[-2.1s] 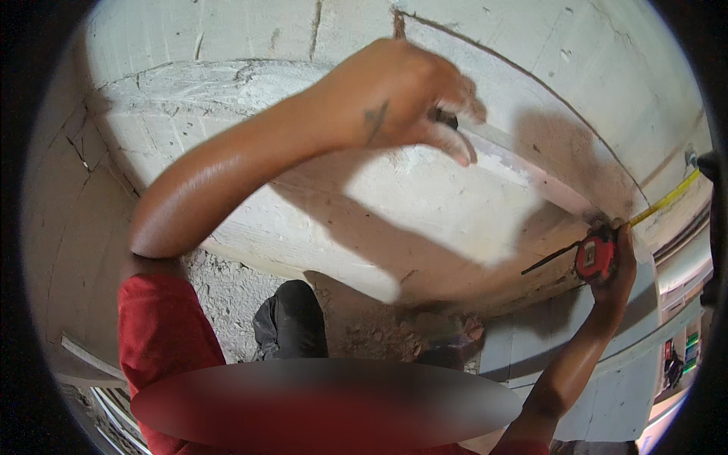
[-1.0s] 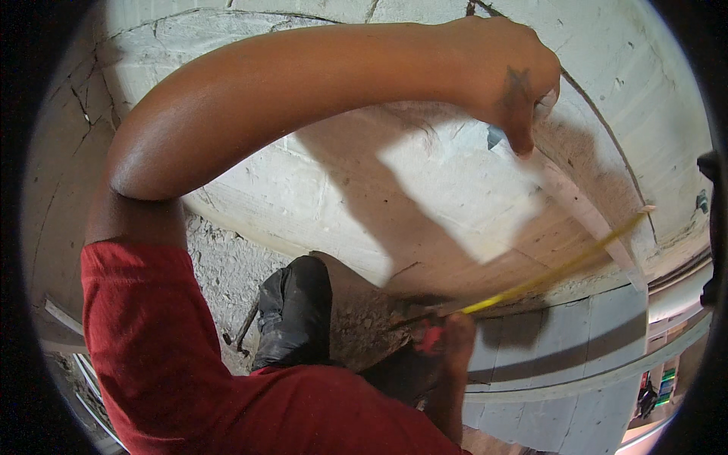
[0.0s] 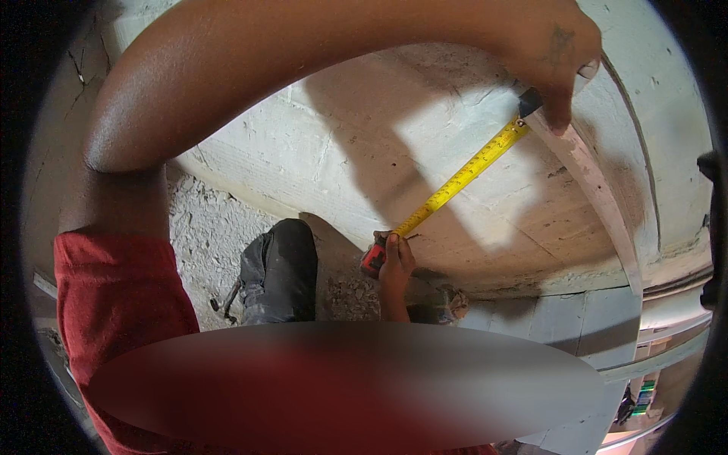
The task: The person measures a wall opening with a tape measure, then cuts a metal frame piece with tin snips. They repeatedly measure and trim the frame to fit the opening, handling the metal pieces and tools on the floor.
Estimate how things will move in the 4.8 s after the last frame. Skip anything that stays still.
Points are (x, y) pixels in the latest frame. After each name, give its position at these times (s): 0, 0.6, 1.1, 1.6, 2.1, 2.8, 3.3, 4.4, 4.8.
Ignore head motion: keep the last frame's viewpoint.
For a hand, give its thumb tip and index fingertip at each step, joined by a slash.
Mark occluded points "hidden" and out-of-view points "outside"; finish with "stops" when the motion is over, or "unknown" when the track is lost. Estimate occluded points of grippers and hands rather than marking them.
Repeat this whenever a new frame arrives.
red tape measure with yellow blade: (375, 257) (384, 251) (381, 245) (368, 235) (367, 233) stops
gray metal frame piece: (596, 191) (573, 173) (576, 176) (595, 187) (606, 199) (612, 208) (604, 205) stops
left hand: (559, 122)/(540, 72) (549, 127)/(547, 90) (548, 133)/(544, 92) (559, 128)/(546, 92) (571, 148)/(567, 113) (557, 132)/(538, 79) (524, 131)/(491, 75) (547, 122)/(479, 129) (538, 126)/(457, 98)
right hand: (394, 236)/(380, 235) (403, 231)/(393, 231) (401, 225)/(393, 227) (389, 218)/(381, 215) (387, 212)/(381, 211) (389, 209)/(383, 209) stops

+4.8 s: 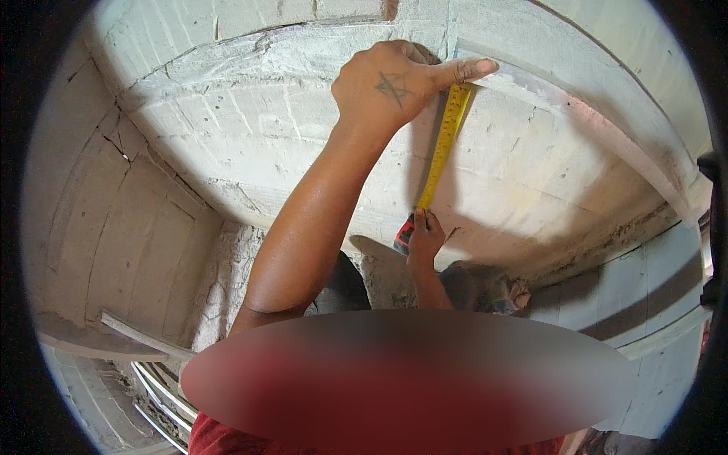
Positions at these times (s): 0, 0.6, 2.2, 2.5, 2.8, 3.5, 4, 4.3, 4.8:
gray metal frame piece: (595, 123) (596, 124) (595, 129) (588, 122) stops
left hand: (484, 78)/(417, 89) (492, 89)/(427, 96) (492, 81)/(430, 43) (479, 61)/outside (481, 48)/outside (482, 59)/outside (481, 55)/outside (462, 36)/outside (485, 66)/outside
right hand: (419, 210)/(414, 214) (418, 210)/(413, 214) (426, 224)/(421, 225) (425, 220)/(420, 220) (424, 220)/(420, 220) (424, 225)/(419, 226) (429, 221)/(424, 222) (428, 218)/(424, 220) (416, 214)/(413, 215)

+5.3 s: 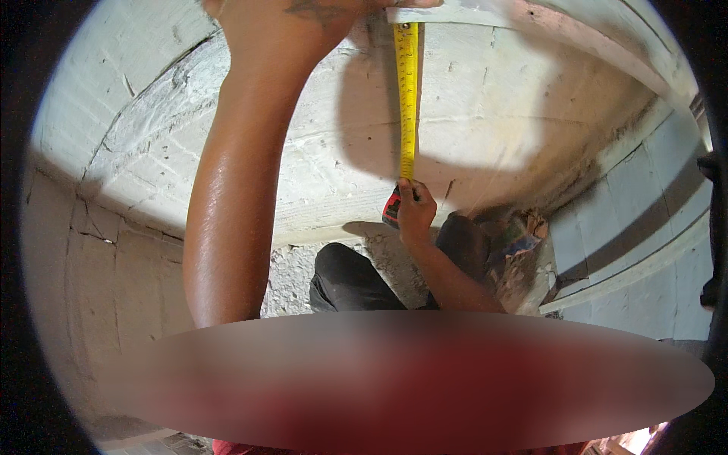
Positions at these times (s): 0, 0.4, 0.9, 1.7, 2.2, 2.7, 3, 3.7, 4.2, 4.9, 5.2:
gray metal frame piece: (563, 27) (565, 49) (564, 49) (566, 45) (566, 50) (562, 51) (559, 50) (564, 52) (560, 54) (562, 48) (563, 55)
left hand: (414, 2)/outside (412, 1)/outside (414, 14)/outside outside/(348, 14) outside/(360, 13) outside/(363, 20) outside/(363, 16) outside/(375, 11) outside/(376, 10) outside/(376, 10) outside/(384, 12)

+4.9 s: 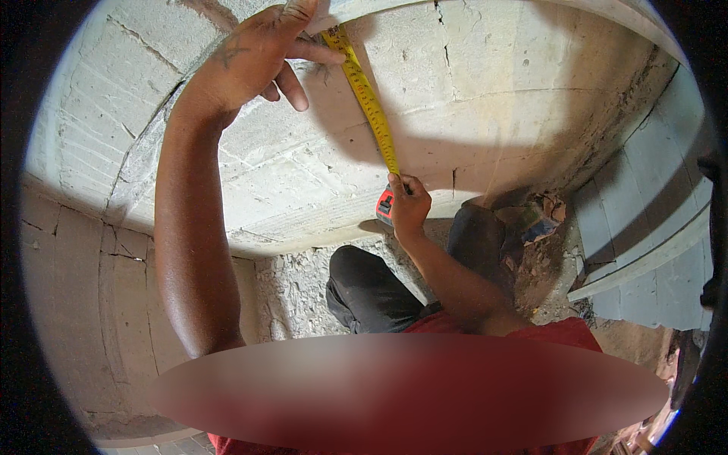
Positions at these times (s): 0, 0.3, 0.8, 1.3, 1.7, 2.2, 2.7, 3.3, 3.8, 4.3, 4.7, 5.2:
left hand: outside/(316, 20) outside/(320, 21) outside/(304, 33) outside/(320, 35) outside/(311, 29) outside/(318, 23) outside/(316, 26) outside/(319, 22) outside/(320, 26) outside/(315, 21) outside/(317, 26) outside/(323, 26)

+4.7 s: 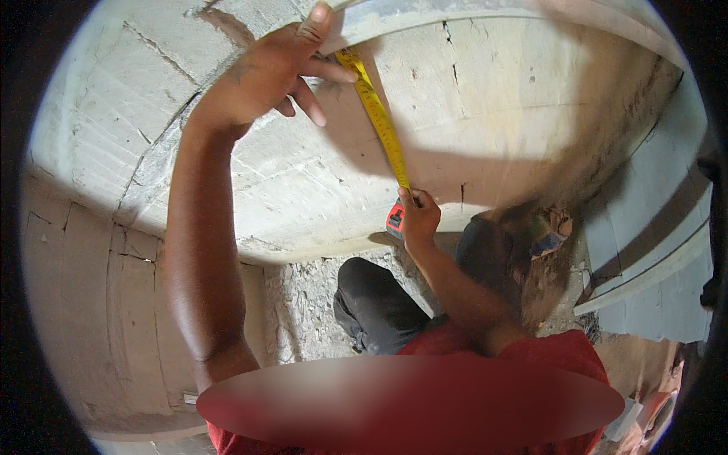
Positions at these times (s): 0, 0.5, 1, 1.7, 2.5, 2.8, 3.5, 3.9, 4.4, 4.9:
red tape measure with yellow blade: (397, 220) (406, 221) (445, 276) (478, 323) (480, 303) (461, 275) (430, 278) (409, 326) (374, 326) (338, 318)
gray metal frame piece: (518, 7) (528, 0) (526, 65) (429, 199) (409, 271) (396, 304) stops
whitish metal frame piece with jagged end: (191, 399) (191, 399) (191, 399) (191, 399) (191, 399) (191, 399) (191, 399) (251, 426) (271, 408) (311, 449)
left hand: (335, 12)/(330, 43) (338, 7)/(336, 44) (293, 72)/(307, 78) (298, 232)/(304, 231) (346, 299)/(352, 305) (356, 370)/(361, 374) (293, 391)/(291, 400) (270, 381)/(269, 393) (296, 395)/(293, 399) (336, 415)/(343, 411)
right hand: (401, 189)/(402, 195) (406, 192)/(407, 199) (439, 252)/(439, 261) (465, 319)/(461, 315) (462, 287)/(470, 293) (438, 269)/(447, 269) (400, 269)/(397, 275) (400, 336)/(396, 320) (377, 337)/(357, 317) (349, 320)/(322, 317)

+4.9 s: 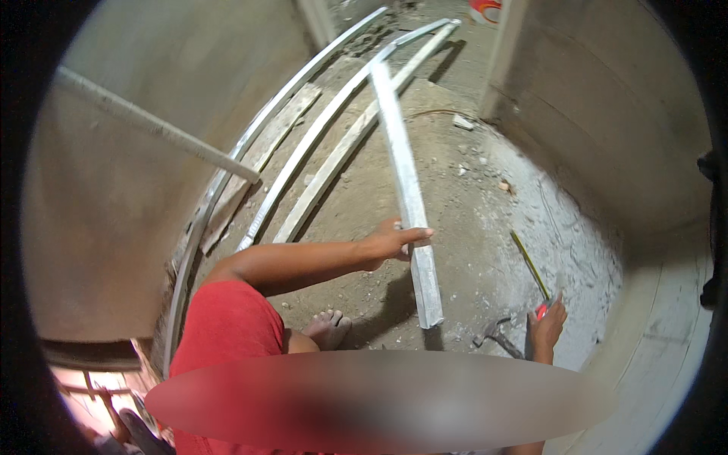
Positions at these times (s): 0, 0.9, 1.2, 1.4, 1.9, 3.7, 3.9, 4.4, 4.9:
whitish metal frame piece with jagged end: (408, 191) (417, 219) (419, 219) (430, 215) (454, 185) (422, 202) (408, 208) (398, 221) (399, 219)
red-handled tin snips: (391, 375) (391, 375) (389, 374) (386, 380) (394, 348) (462, 364) (431, 357) (404, 350) (406, 351)
left hand: (431, 231)/(426, 234) (423, 246)/(428, 224) (424, 272)/(449, 262) (439, 262)/(460, 249) (459, 223)/(490, 194) (430, 257)/(448, 257) (408, 257)/(431, 260) (405, 269)/(389, 250) (408, 248)/(414, 238)
right hand: (531, 316)/(560, 290) (443, 374)/(459, 369) (381, 391)/(408, 386) (385, 394)/(397, 388) (378, 370)/(385, 344) (442, 399)/(457, 374) (417, 387)/(427, 363) (396, 371)/(399, 355) (391, 377)/(401, 357)

